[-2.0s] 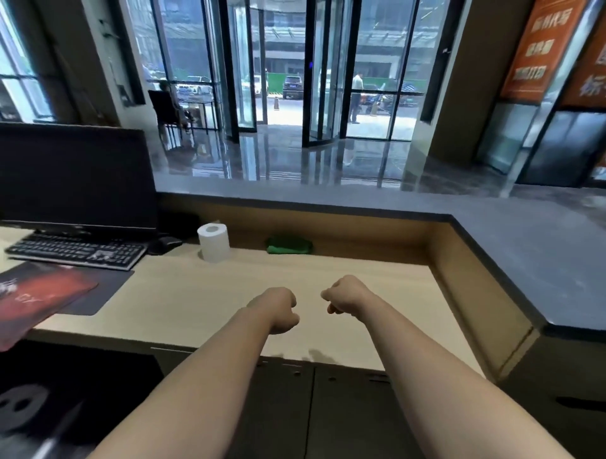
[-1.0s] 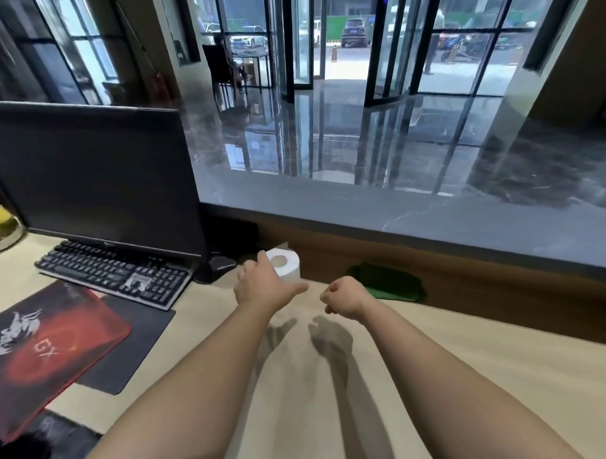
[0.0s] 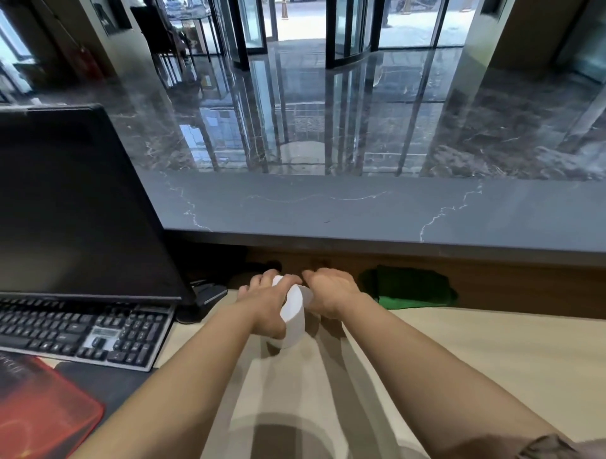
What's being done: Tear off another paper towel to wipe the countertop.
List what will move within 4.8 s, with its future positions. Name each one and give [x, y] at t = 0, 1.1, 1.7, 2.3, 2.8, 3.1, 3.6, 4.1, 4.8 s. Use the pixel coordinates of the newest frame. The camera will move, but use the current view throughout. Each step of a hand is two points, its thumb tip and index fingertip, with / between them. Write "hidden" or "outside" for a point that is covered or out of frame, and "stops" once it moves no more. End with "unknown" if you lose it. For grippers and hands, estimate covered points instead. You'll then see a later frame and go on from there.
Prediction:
white paper roll: [290, 310] [284, 306] [285, 306] [273, 311] stops
white paper towel sheet: [306, 295] [312, 326] [312, 333] [315, 298] [311, 214] [286, 207] [344, 192] [225, 195] [410, 178]
left hand: [281, 332]/[296, 274] [285, 317]/[279, 271] [287, 315]/[278, 275] [281, 285]/[283, 279] [244, 244]/[246, 250] [227, 246]/[233, 234] [232, 237]/[233, 206] [208, 253]/[193, 197] [257, 241]/[251, 189]
right hand: [305, 298]/[303, 282] [298, 311]/[295, 298] [314, 309]/[309, 310] [323, 275]/[325, 275] [297, 236]/[301, 208] [250, 234]/[264, 197] [312, 206]/[325, 180] [209, 219]/[206, 190] [375, 191]/[393, 167]

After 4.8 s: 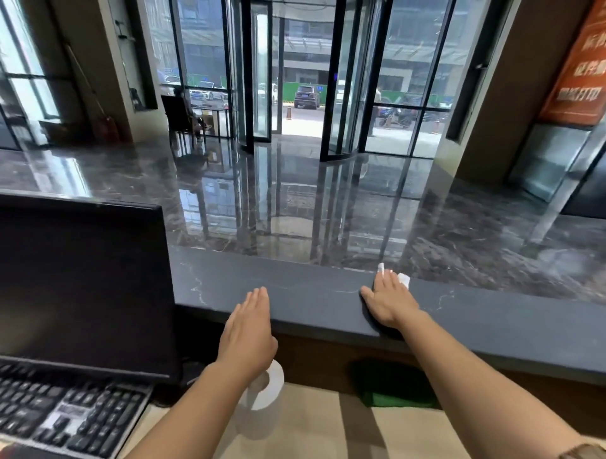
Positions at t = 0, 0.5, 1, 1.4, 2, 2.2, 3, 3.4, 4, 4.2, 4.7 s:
white paper towel sheet: [394, 278] [206, 264] [338, 264] [436, 297] [453, 311] [520, 326] [532, 313] [416, 282] [583, 304] outside [514, 320]
left hand: [259, 325]/[259, 276] [205, 331]/[199, 275] [271, 310]/[257, 282] [307, 346]/[315, 294] [306, 333]/[310, 279] [333, 346]/[332, 294] [405, 360]/[410, 307] [419, 343]/[405, 325] [498, 341]/[475, 316] [529, 351]/[504, 329] [508, 327]/[497, 335]
right hand: [364, 286]/[380, 266] [195, 289]/[194, 262] [320, 277]/[328, 257] [405, 303]/[423, 288] [429, 325]/[436, 301] [489, 332]/[504, 313] [505, 319]/[518, 300] [390, 297]/[399, 286] [560, 312]/[563, 291] outside [504, 348]/[494, 314]

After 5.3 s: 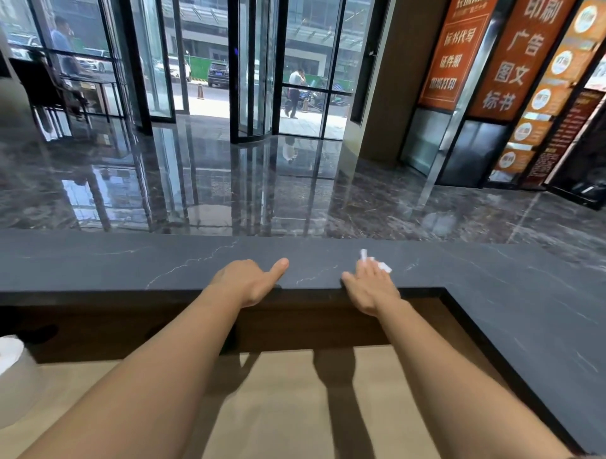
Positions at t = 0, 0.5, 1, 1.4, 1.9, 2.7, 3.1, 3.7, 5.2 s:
white paper towel sheet: [374, 263] [391, 255] [330, 242] [399, 242] [219, 250] outside [103, 289] [280, 290] [424, 271]
left hand: [284, 261]/[253, 274] [299, 263]/[263, 286] [323, 252]/[311, 280] [304, 267]/[293, 278] [176, 266]/[182, 277] outside [14, 328]/[26, 331] [241, 277]/[235, 276] [390, 270]/[381, 286]
right hand: [345, 273]/[360, 262] [371, 263]/[379, 248] [313, 259]/[319, 240] [377, 248]/[392, 237] [188, 268]/[207, 247] [0, 333]/outside [127, 324]/[92, 303] [292, 322]/[272, 299] [394, 274]/[400, 259]

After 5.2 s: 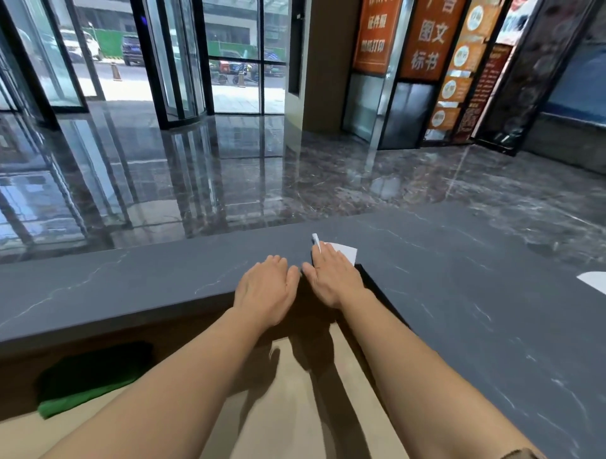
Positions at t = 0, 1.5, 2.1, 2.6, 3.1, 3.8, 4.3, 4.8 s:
white paper towel sheet: [337, 252] [383, 214] [390, 211] [418, 210] [473, 214] [480, 218] [405, 238] [443, 239]
left hand: [293, 262]/[288, 279] [348, 253]/[342, 253] [358, 251]/[360, 254] [369, 246]/[374, 241] [386, 249]/[384, 250] [379, 249]/[378, 243] [365, 246]/[365, 231] [339, 257]/[342, 252]
right hand: [305, 261]/[315, 243] [365, 224]/[366, 205] [376, 221]/[375, 204] [398, 216]/[406, 208] [448, 213]/[460, 209] [462, 222]/[470, 218] [396, 257]/[395, 233] [426, 252]/[432, 245]

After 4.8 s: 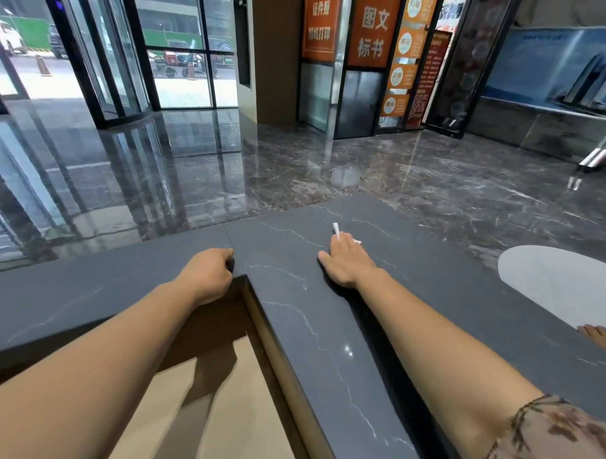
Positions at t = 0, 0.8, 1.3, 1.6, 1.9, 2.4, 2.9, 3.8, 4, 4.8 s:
white paper towel sheet: [344, 236] [278, 321] [261, 288] [273, 334] [317, 443] outside [351, 416] [409, 305] [412, 303] [314, 322]
left hand: [217, 270]/[228, 263] [214, 295]/[228, 270] [164, 370]/[181, 317] [167, 404]/[187, 344] [207, 446]/[223, 379] outside/[251, 400] [264, 391]/[266, 345] [301, 360]/[295, 311] [310, 358]/[306, 318] [286, 362]/[291, 332]
right hand: [324, 251]/[337, 242] [285, 379]/[270, 321] [241, 328]/[254, 315] [257, 382]/[287, 376] outside outside outside/[306, 396] [414, 316]/[416, 316] [395, 325]/[399, 291] [299, 359]/[297, 315]

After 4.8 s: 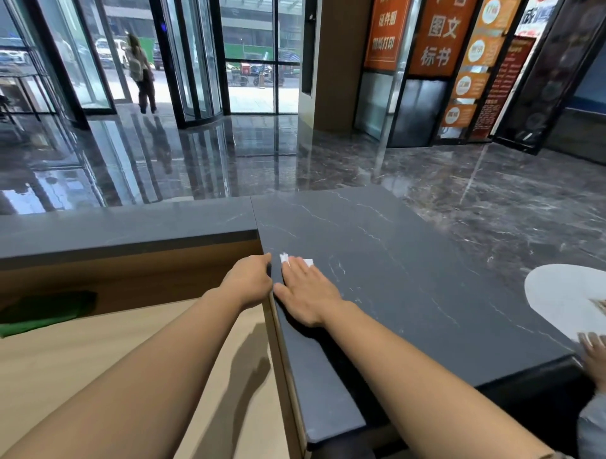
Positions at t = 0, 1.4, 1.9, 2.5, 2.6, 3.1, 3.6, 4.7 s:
white paper towel sheet: [295, 261] [352, 228] [399, 217] [325, 216] [322, 211] [350, 202] [339, 217] [349, 218]
left hand: [267, 278]/[276, 263] [311, 276]/[301, 268] [312, 275]/[302, 266] [326, 266]/[316, 246] [327, 265]/[318, 250] [325, 266]/[318, 260] stops
right hand: [278, 281]/[286, 257] [333, 239]/[342, 225] [390, 228]/[395, 218] [315, 228]/[314, 213] [316, 225]/[317, 210] [347, 211]/[356, 194] [361, 222]/[360, 228] [327, 222]/[333, 217]

